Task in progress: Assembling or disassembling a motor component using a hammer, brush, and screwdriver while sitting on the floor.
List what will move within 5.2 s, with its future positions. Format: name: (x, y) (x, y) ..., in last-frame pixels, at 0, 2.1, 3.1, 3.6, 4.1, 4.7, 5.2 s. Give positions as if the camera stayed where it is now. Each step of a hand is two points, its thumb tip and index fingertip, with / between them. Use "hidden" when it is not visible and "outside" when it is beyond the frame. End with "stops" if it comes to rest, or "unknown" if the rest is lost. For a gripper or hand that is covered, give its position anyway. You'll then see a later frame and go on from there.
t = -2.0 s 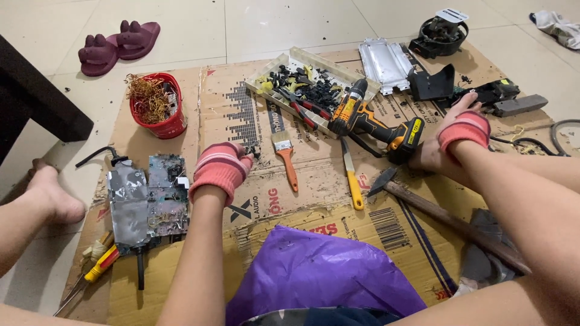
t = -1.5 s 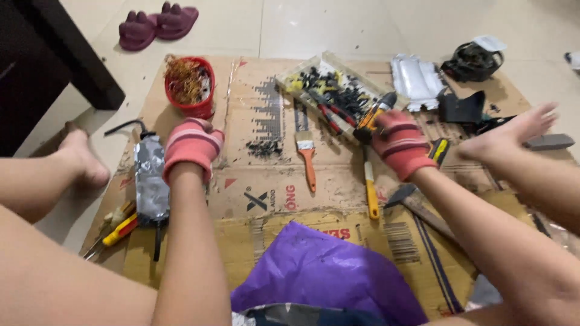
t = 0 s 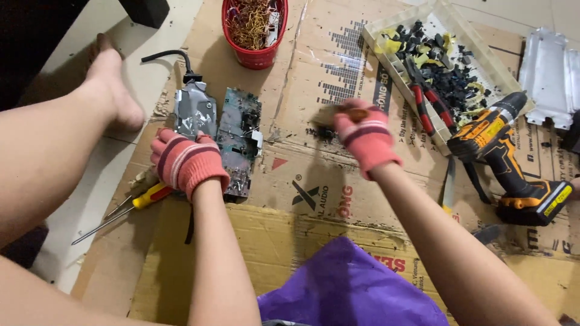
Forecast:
paintbrush with orange handle: (343, 115) (429, 132) (389, 150) (374, 157) (345, 137) (372, 104) (345, 104)
small pile of black debris: (322, 134) (341, 132) (341, 132) (341, 132) (331, 130) (336, 136) (335, 137)
right hand: (338, 118)/(337, 102) (424, 136)/(423, 125) (396, 138)/(392, 133) (377, 162)/(372, 152) (343, 141)/(337, 131) (361, 98)/(367, 101) (361, 115)/(341, 105)

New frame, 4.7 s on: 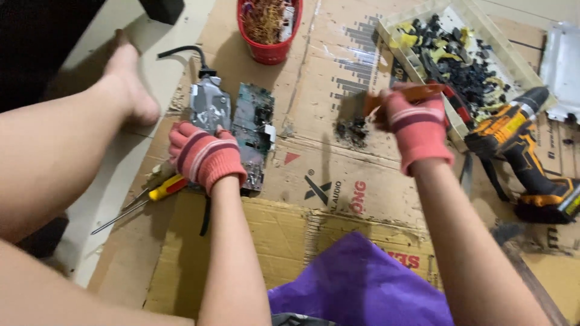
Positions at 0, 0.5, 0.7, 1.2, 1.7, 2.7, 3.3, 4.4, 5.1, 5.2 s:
paintbrush with orange handle: (390, 99) (363, 99) (384, 113) (449, 174) stops
small pile of black debris: (352, 131) (352, 132) (361, 135) (359, 123) (366, 118) hidden hidden (394, 142) hidden hidden
left hand: (220, 126)/(188, 129) (219, 128)/(185, 131) (225, 121)/(192, 124) (352, 77)/(343, 70) (361, 85)/(363, 72) (546, 53)/(569, 20) (329, 121)/(327, 110) (386, 110)/(391, 91) (451, 47)/(447, 24) (421, 27)/(408, 26)
right hand: (379, 93)/(384, 96) (379, 110)/(358, 100) (400, 100)/(386, 94) (415, 115)/(433, 93) (381, 90)/(373, 81) outside/(541, 37) (395, 70)/(372, 78) (428, 123)/(402, 114) (501, 79)/(512, 74) (503, 64)/(503, 67)

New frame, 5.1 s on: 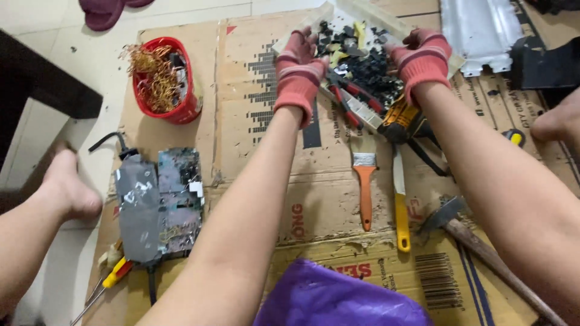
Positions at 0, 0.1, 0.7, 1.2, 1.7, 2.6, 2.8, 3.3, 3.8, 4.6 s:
left hand: (319, 49)/(310, 28) (279, 45)/(279, 42) (236, 159)/(239, 160) (226, 161)/(236, 164) (228, 164)/(242, 165) (211, 167)/(232, 164) (211, 166)/(234, 164) (208, 165)/(230, 163) (221, 166)/(233, 164) (211, 165)/(225, 163)
right hand: (390, 53)/(401, 43) (377, 44)/(379, 45) (261, 163)/(278, 157) (275, 177)/(284, 171) (324, 148)/(326, 136) (287, 184)/(291, 171) (284, 184)/(287, 174) (307, 176)/(303, 164) (353, 75)/(359, 83) (284, 176)/(283, 170)

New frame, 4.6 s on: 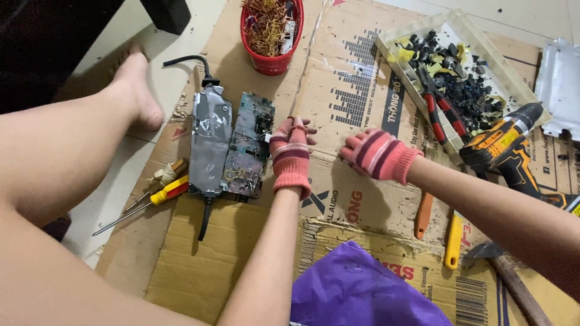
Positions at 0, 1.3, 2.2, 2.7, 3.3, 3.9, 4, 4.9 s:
left hand: (296, 118)/(308, 122) (304, 120)/(313, 124) (305, 122)/(312, 123) (304, 123)/(312, 123) (302, 124)/(309, 124) (298, 125)/(308, 128) (299, 125)/(309, 129) (328, 131)/(336, 133)
right hand: (349, 158)/(349, 152) (486, 95)/(491, 90) (351, 178)/(358, 163) (436, 128)/(440, 127) (356, 158)/(359, 156) (361, 157)/(361, 156) (390, 134)/(389, 137) (456, 178)/(459, 171)

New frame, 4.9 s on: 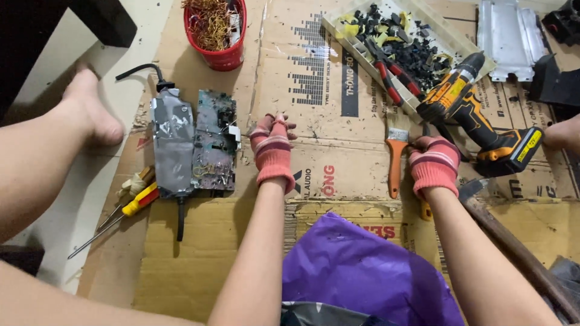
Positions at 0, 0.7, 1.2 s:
left hand: (278, 117)/(286, 118) (284, 117)/(287, 111) (318, 116)/(318, 94)
right hand: (404, 139)/(406, 132) (423, 67)/(447, 51) (386, 61)/(348, 67)

